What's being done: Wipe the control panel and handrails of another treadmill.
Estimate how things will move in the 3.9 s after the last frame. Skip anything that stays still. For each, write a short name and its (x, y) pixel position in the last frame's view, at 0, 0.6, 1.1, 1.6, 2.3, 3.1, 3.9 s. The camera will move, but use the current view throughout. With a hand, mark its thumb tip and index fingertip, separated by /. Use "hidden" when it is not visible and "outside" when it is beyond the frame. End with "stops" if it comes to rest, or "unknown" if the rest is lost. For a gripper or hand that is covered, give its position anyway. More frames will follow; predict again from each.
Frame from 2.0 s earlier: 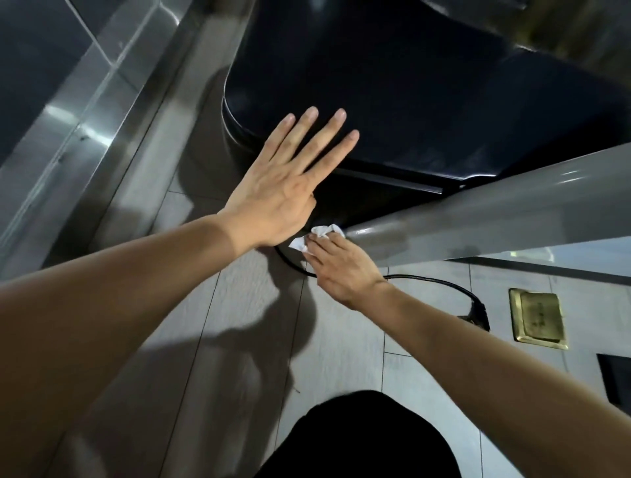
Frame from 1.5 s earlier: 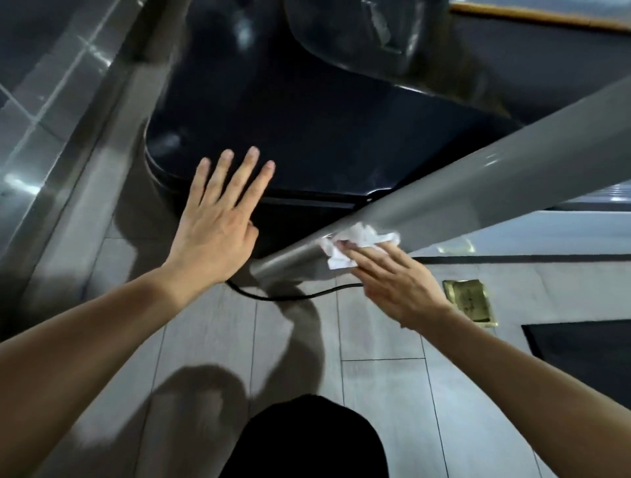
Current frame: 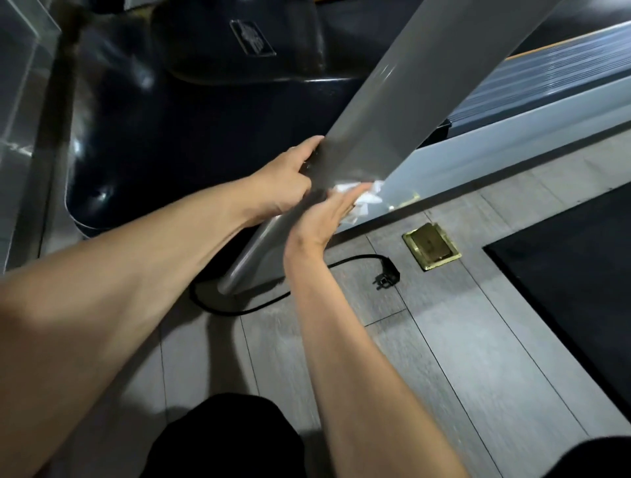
crumpled white wipe: hidden hidden (274, 271) (336, 227) (253, 244) (383, 169) (381, 44)
left hand: (305, 194)/(320, 140) (298, 198)/(318, 142) (299, 198)/(320, 143) (298, 195)/(318, 145) (289, 192)/(317, 145) (301, 195)/(317, 141) (306, 195)/(318, 143)

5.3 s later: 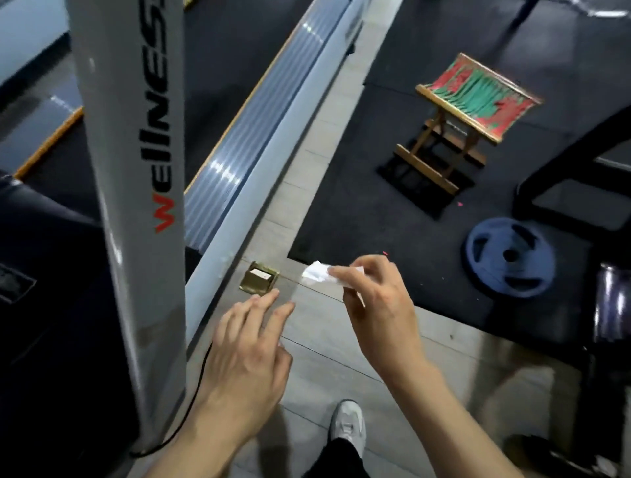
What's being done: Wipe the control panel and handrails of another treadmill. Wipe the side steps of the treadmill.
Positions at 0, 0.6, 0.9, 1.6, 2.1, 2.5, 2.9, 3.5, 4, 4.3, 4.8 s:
crumpled white wipe: (327, 273) (411, 204) (429, 164) (445, 77) (378, 58) (327, 80) (281, 110) (219, 154) (224, 166) (187, 195) (194, 233)
left hand: (276, 347)/(284, 311) (349, 241)/(358, 212) (362, 183)/(368, 169) (420, 98)/(404, 96) (366, 98)/(352, 103) (322, 111)/(310, 114) (292, 149)/(270, 146) (274, 172)/(244, 164) (272, 170)/(242, 165) (260, 185)/(231, 182) (257, 200)/(226, 200)
right hand: (354, 292)/(335, 272) (434, 218)/(424, 200) (451, 175)/(439, 154) (457, 77)/(441, 69) (382, 48)/(371, 50) (331, 73)/(324, 76) (282, 103)/(276, 108) (226, 143)/(215, 148) (229, 156)/(225, 169) (190, 179)/(183, 191) (203, 222)/(201, 236)

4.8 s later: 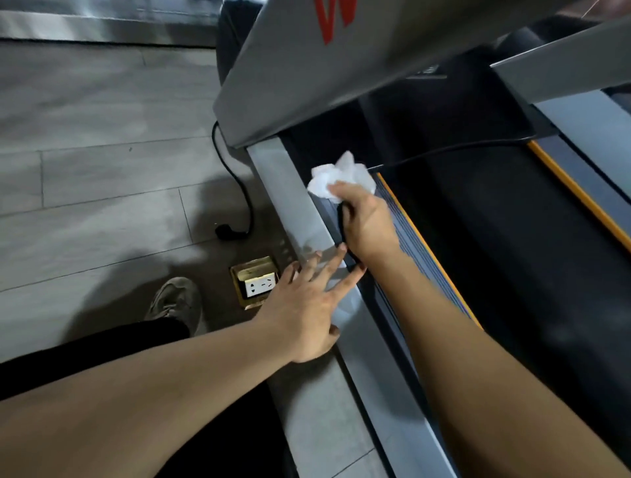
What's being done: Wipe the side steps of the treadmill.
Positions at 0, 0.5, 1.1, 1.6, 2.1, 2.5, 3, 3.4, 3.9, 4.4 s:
crumpled white wipe: (340, 180) (324, 194) (379, 190) (340, 226) (396, 233) (372, 238) (421, 248) (416, 267) (403, 305) (446, 328)
left hand: (339, 324)/(365, 259) (339, 322)/(364, 260) (338, 324)/(366, 257) (354, 360)/(390, 305) (368, 388)/(416, 334) (355, 408)/(406, 348) (364, 418)/(407, 347) (369, 426)/(405, 350) stops
right hand: (350, 205)/(332, 192) (337, 219)/(313, 207) (399, 215)/(381, 197) (360, 253)/(331, 238) (397, 248)/(388, 244) (378, 264)/(359, 248) (429, 273)/(414, 254) (421, 296)/(402, 273) (424, 340)/(398, 316) (456, 350)/(452, 329)

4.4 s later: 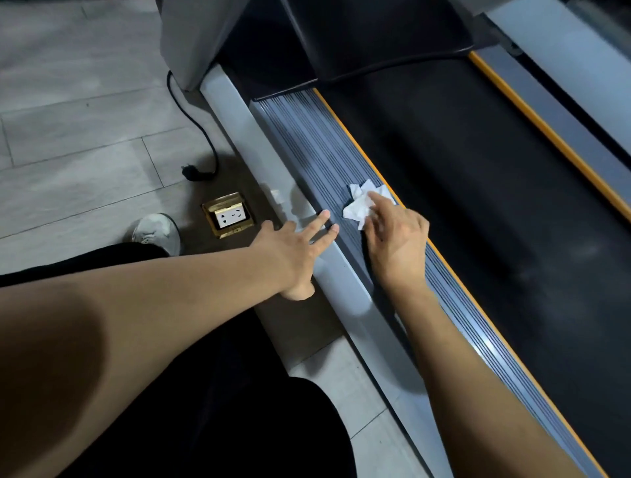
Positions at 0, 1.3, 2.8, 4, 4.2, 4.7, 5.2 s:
crumpled white wipe: (366, 202) (365, 249) (507, 322) (497, 411) (441, 335) (495, 409) outside
left hand: (308, 281)/(337, 222) (309, 282)/(336, 225) (341, 316)/(368, 263) (372, 329)/(405, 293) (365, 329)/(399, 291) (408, 359)/(449, 335) (448, 387)/(497, 372)
right hand: (374, 217)/(371, 203) (372, 271)/(364, 247) (505, 349)/(500, 317) (470, 457)/(502, 412) (425, 376)/(438, 329) (476, 459)/(489, 410) outside

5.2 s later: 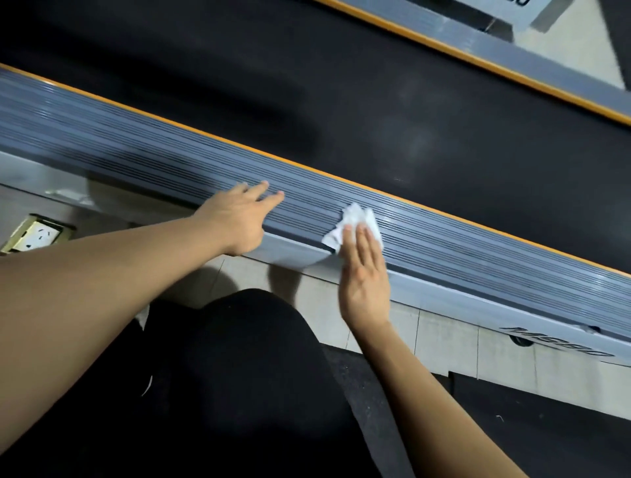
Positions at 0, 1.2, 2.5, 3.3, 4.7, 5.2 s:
crumpled white wipe: (353, 228) (340, 188) (408, 240) (432, 219) (508, 282) (504, 274)
left hand: (253, 217)/(281, 183) (291, 255)/(316, 207) (359, 282)/(384, 235) (394, 281)/(406, 237) (432, 300)/(453, 257) (478, 305)/(491, 265)
right hand: (354, 261)/(356, 227) (339, 209)/(338, 179) (408, 262)/(410, 241) (430, 235)/(423, 212) (519, 304)/(510, 278) (504, 293)/(502, 271)

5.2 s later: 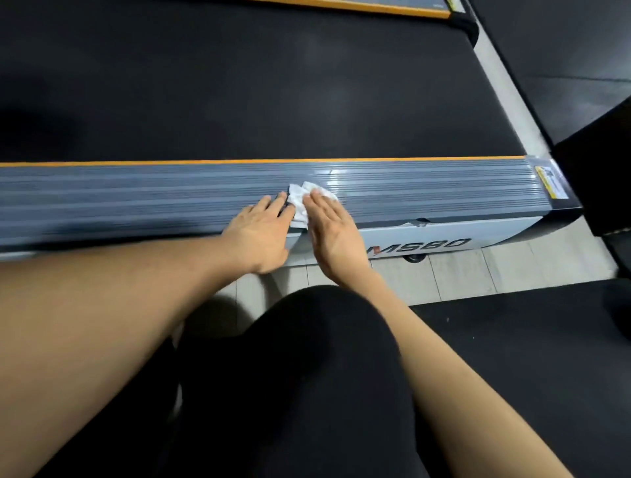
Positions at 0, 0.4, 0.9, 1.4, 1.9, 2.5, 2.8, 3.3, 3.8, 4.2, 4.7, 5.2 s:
crumpled white wipe: (309, 201) (294, 167) (379, 164) (397, 194) (398, 197) (417, 197) (467, 193) (519, 192) (405, 197) (485, 163) (511, 156) (527, 156)
left hand: (287, 242)/(293, 197) (295, 261)/(289, 203) (295, 260)/(293, 199) (308, 244)/(304, 200) (359, 237)/(371, 204) (380, 253)/(387, 200) (379, 245)/(385, 203) (407, 222)/(421, 199) (390, 201)/(383, 175) (388, 202)/(386, 170) stops
right hand: (314, 220)/(309, 199) (297, 183)/(287, 165) (382, 183)/(365, 164) (406, 209)/(394, 186) (398, 208)/(395, 196) (416, 215)/(412, 201) (466, 210)/(464, 193) (510, 204)/(502, 189) (411, 219)/(409, 196) (476, 178)/(474, 162) (499, 166)/(501, 157) (523, 174)/(524, 162)

